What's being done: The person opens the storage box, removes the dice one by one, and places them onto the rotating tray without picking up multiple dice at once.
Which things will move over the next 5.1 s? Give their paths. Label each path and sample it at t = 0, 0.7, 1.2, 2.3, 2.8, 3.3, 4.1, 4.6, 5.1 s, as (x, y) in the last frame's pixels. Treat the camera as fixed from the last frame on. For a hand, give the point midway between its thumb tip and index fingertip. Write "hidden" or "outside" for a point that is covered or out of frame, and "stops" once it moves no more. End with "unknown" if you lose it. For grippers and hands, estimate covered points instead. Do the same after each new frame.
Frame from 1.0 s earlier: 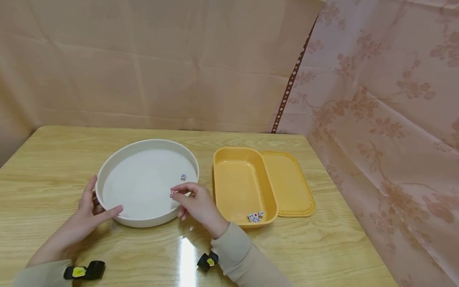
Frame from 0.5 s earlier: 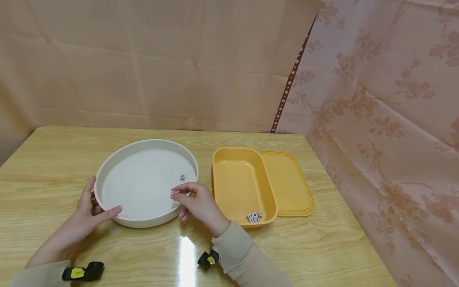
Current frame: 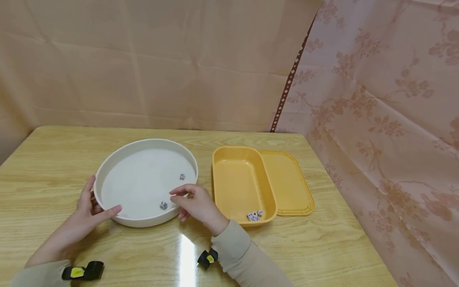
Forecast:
right hand: (170, 197) (169, 190) (187, 184) (247, 157) (247, 174) (236, 193) (230, 218) (225, 218) (231, 219)

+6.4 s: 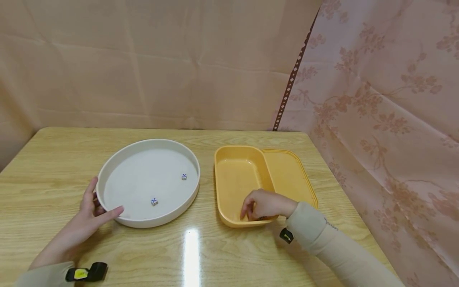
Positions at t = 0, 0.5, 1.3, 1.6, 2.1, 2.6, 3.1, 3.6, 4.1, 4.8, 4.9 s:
small white die with colored pips: hidden hidden hidden hidden hidden hidden hidden hidden (237, 176) (228, 171) (225, 171)
right hand: (250, 218) (250, 214) (250, 217) (252, 217) (253, 215) (247, 211) (246, 196) (242, 183) (236, 177) (226, 171) (224, 171)

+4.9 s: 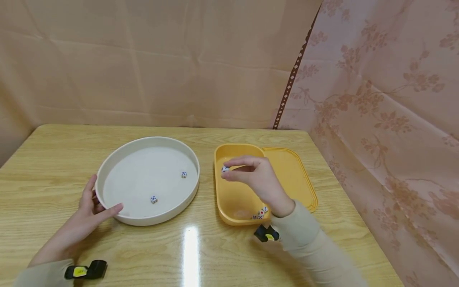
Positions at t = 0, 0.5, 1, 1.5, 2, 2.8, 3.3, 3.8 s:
small white die with colored pips: (225, 169) (210, 170) (198, 170) (186, 167) (171, 167) (153, 175) (156, 176) (159, 176)
right hand: (224, 170) (210, 171) (198, 170) (186, 167) (170, 168) (152, 177) (154, 175) (156, 176)

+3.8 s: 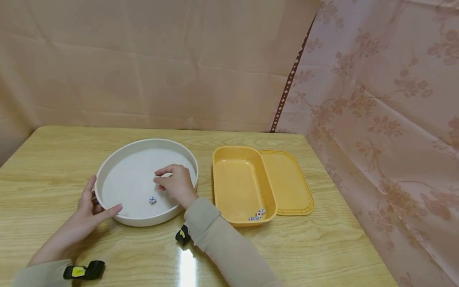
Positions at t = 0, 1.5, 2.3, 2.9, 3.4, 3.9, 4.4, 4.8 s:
right hand: (155, 177) (161, 177) (193, 184) (211, 197) (222, 206) (230, 212) (243, 214) (254, 213)

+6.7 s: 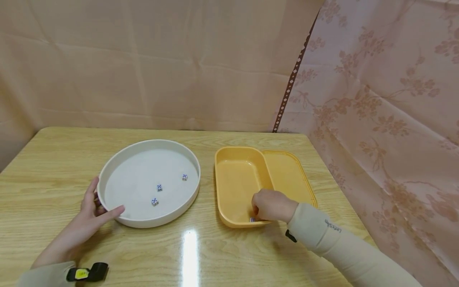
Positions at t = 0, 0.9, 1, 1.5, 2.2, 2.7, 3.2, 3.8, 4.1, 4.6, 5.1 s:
small white die with colored pips: (253, 219) (250, 220) (249, 220) (246, 219) (243, 214) (238, 209) (233, 202) (224, 195) (215, 194) (202, 185) (201, 174)
right hand: (259, 216) (253, 219) (252, 218) (246, 221) (243, 218) (238, 212) (232, 205) (223, 198) (215, 195) (202, 187) (201, 176)

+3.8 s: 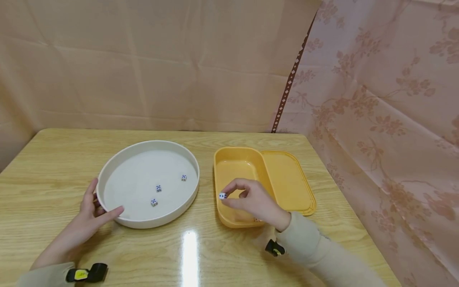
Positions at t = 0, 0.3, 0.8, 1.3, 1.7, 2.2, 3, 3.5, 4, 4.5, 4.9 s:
small white die with colored pips: (222, 195) (214, 194) (201, 185) (200, 174) (203, 170) (189, 176) (174, 185) (174, 192) (176, 195) (176, 197) (175, 205)
right hand: (222, 198) (214, 195) (201, 187) (200, 176) (202, 171) (188, 178) (174, 188) (174, 194) (175, 197) (176, 199) (174, 201)

